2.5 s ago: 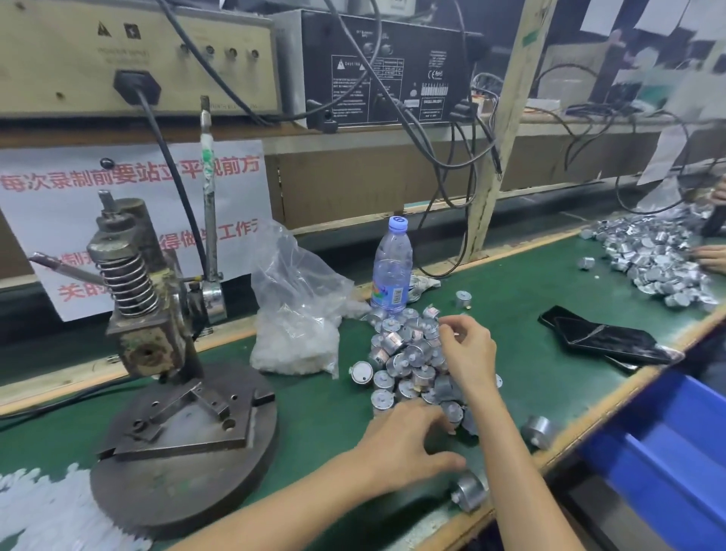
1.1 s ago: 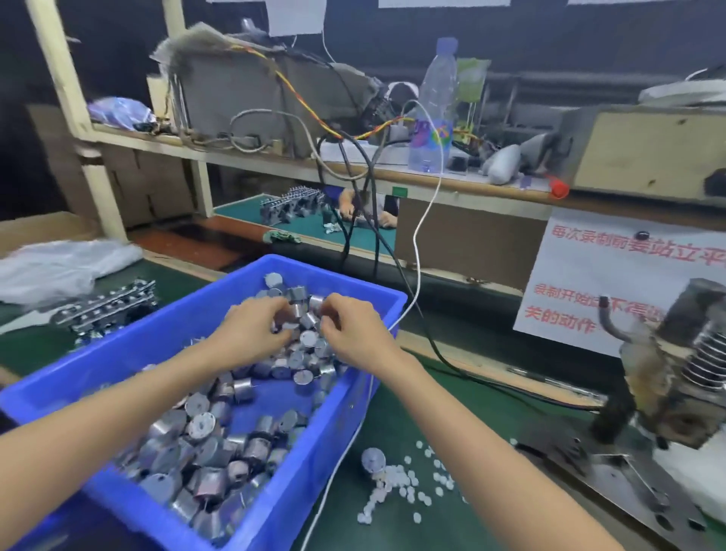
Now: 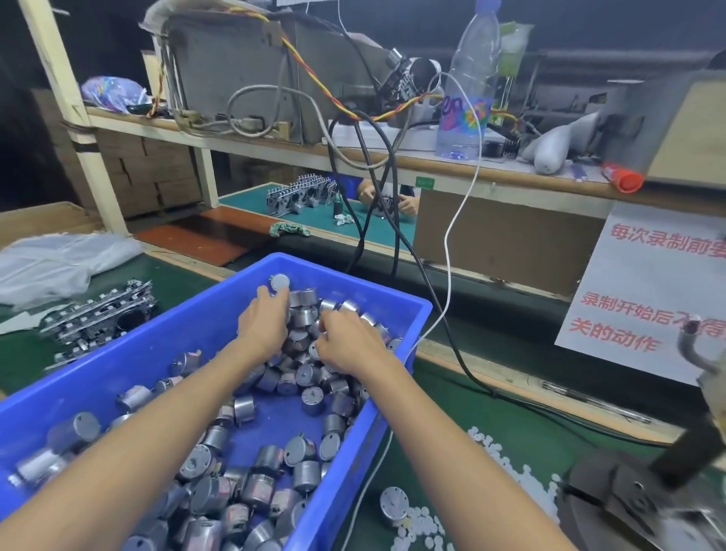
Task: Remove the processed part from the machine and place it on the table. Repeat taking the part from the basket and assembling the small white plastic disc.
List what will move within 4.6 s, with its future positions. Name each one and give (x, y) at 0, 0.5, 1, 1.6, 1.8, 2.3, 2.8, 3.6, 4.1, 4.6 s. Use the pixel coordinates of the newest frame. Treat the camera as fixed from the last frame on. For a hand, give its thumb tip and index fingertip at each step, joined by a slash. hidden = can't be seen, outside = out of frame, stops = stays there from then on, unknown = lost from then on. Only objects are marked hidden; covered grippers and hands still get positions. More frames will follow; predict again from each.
small silver cylindrical motor: hidden hidden (530, 518) outside outside outside outside outside outside outside
left hand: (274, 315)/(278, 300) (356, 300)/(347, 300) (497, 476)/(499, 505) (469, 521)/(475, 518) (464, 527)/(474, 526) outside outside outside outside outside
right hand: (328, 333)/(327, 331) (325, 320)/(338, 292) (489, 508)/(512, 490) outside outside/(537, 549) outside outside outside outside outside

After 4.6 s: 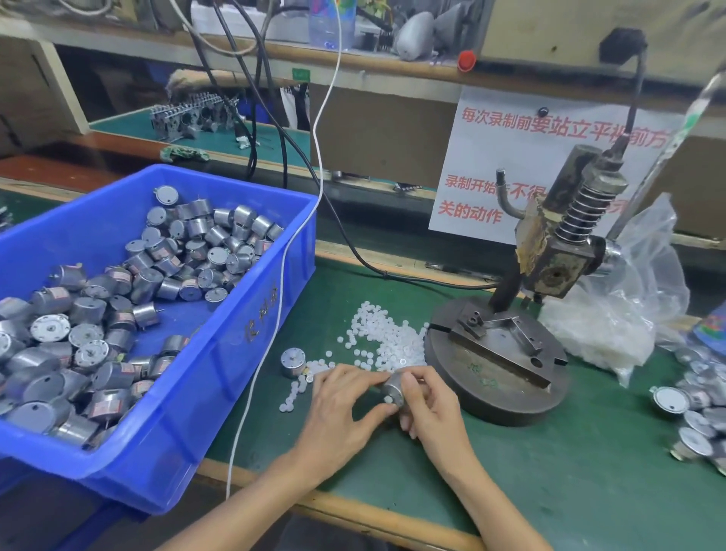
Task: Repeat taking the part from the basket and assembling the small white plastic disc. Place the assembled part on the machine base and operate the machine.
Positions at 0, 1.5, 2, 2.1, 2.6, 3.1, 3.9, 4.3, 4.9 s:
small silver cylindrical motor: (395, 387) (527, 324) (525, 325) (524, 324) (529, 322) (526, 325) outside outside outside
metal press lever with green and white tape: (662, 159) (716, 166) outside outside (662, 159) stops
left hand: (402, 406)/(393, 376) (525, 337)/(513, 312) (524, 341)/(511, 317) (523, 341)/(510, 317) (525, 337)/(519, 320) (513, 336)/(506, 318) outside outside (668, 367)/(692, 349)
right hand: (400, 375)/(392, 381) (716, 127)/(711, 139) (705, 236)/outside (714, 217)/outside (678, 161)/(689, 142) (498, 332)/(511, 320) outside outside (675, 344)/(662, 335)

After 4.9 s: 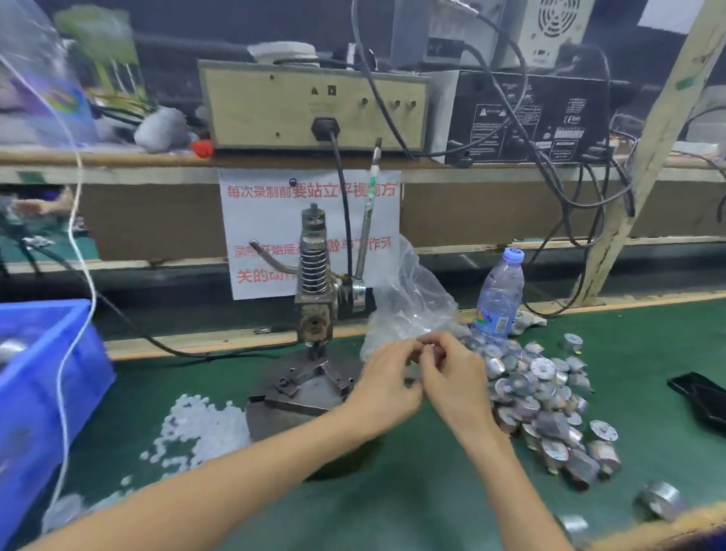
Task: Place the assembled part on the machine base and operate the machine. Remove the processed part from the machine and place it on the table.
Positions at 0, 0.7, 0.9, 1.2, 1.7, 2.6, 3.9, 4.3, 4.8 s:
small silver cylindrical motor: hidden hidden hidden hidden outside (199, 473) (200, 473) (198, 478) (178, 478)
left hand: (422, 371)/(434, 349) outside outside outside outside (138, 531)/(116, 534) (166, 509)/(178, 450) (181, 501)/(178, 447) (173, 501)/(182, 453)
right hand: (426, 348)/(416, 344) outside outside outside outside (200, 469)/(190, 460) (192, 480)/(192, 465) (196, 478)/(193, 466) (177, 499)/(169, 475)

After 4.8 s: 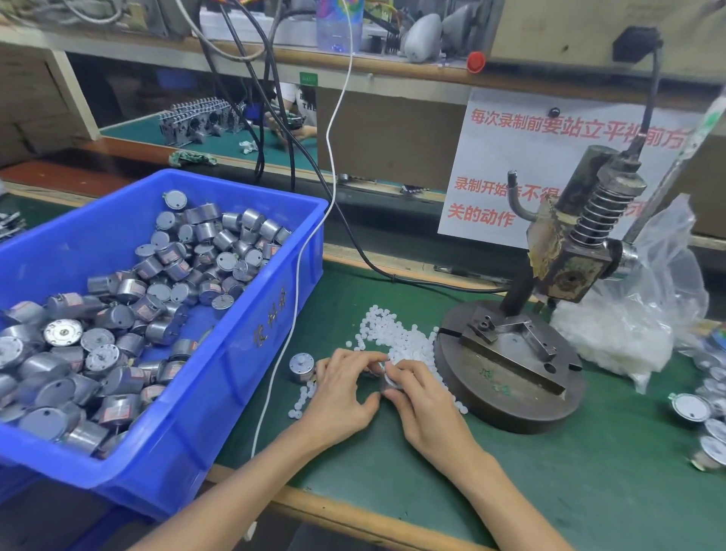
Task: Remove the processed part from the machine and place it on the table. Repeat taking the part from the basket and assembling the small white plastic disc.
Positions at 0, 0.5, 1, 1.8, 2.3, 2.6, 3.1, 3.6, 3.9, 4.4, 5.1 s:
small silver cylindrical motor: (388, 374) (389, 379) (496, 359) (547, 326) (546, 328) (546, 329) (553, 328) outside outside outside outside
metal press lever with green and white tape: (677, 169) (677, 169) (677, 169) (677, 169) outside outside (695, 151) (686, 167) stops
left hand: (377, 390)/(389, 355) (375, 393)/(389, 365) (496, 387)/(489, 343) (529, 340)/(520, 321) (528, 339)/(516, 320) (524, 341)/(512, 323) (529, 337)/(519, 317) (643, 376)/(675, 364) outside outside (611, 347)/(639, 322)
right hand: (386, 390)/(381, 369) (387, 392)/(382, 372) (492, 341)/(472, 355) (676, 242)/(670, 226) outside outside (683, 183)/(692, 164) (631, 349)/(638, 351) outside outside (595, 330)/(583, 324)

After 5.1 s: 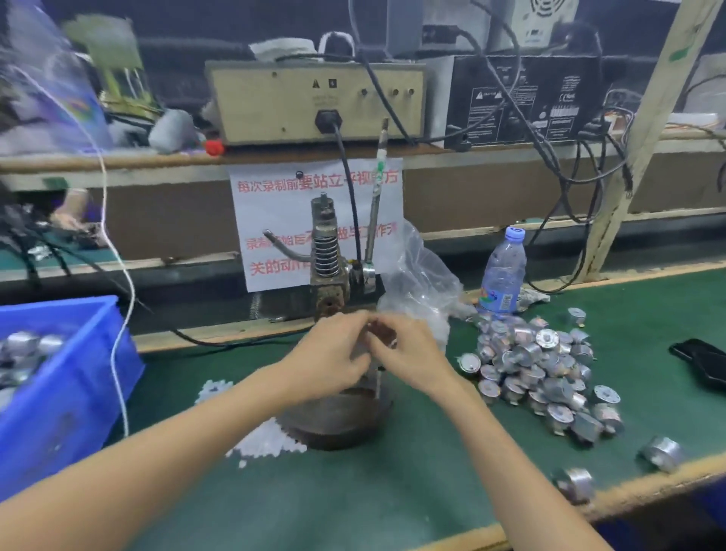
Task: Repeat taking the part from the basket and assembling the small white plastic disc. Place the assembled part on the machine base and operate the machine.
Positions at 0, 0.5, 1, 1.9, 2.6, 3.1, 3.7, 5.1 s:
small silver cylindrical motor: hidden hidden hidden (8, 306) (224, 422) (249, 442) (234, 461) (221, 467)
left hand: (371, 347)/(386, 320) (70, 369)/(88, 327) outside (8, 318)/outside (202, 447)/(219, 413) (230, 467)/(231, 473) (222, 483)/(206, 470) (203, 502)/(214, 463)
right hand: (366, 336)/(358, 334) (86, 352)/(89, 345) outside outside/(9, 298) (224, 422)/(220, 413) (253, 443)/(249, 435) (235, 462)/(232, 447) (220, 479)/(220, 462)

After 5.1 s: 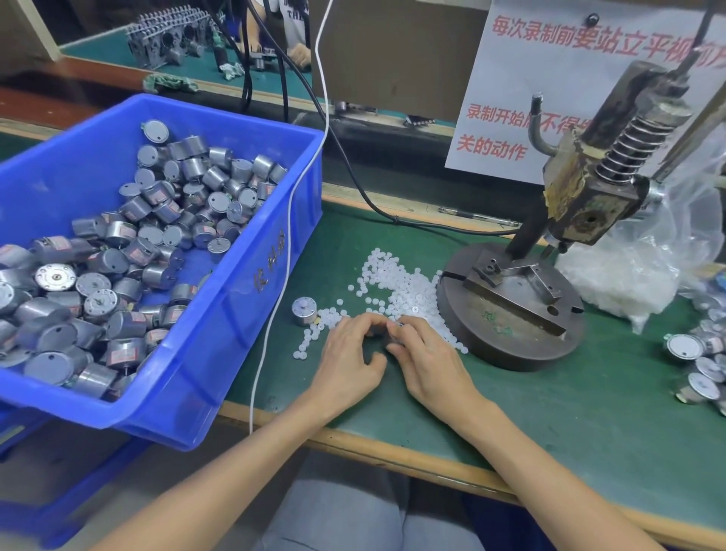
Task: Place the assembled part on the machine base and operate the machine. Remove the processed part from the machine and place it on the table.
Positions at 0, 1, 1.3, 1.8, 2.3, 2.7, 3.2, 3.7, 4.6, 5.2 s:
small silver cylindrical motor: (394, 333) (526, 278) (526, 277) (528, 277) (525, 277) (528, 276) (541, 295) outside hidden hidden
metal press lever with green and white tape: (694, 134) (694, 134) (694, 134) outside outside outside stops
left hand: (375, 354)/(391, 328) (534, 285)/(527, 262) (540, 284)/(526, 260) (545, 285)/(530, 262) (539, 287)/(527, 268) (544, 286)/(531, 264) (535, 312)/(553, 288) outside outside (572, 262)/(593, 237)
right hand: (393, 343)/(391, 328) (550, 318)/(550, 300) (664, 245)/(657, 227) outside outside (682, 207)/(704, 173) (532, 295)/(534, 282) outside outside (716, 140)/(687, 137)

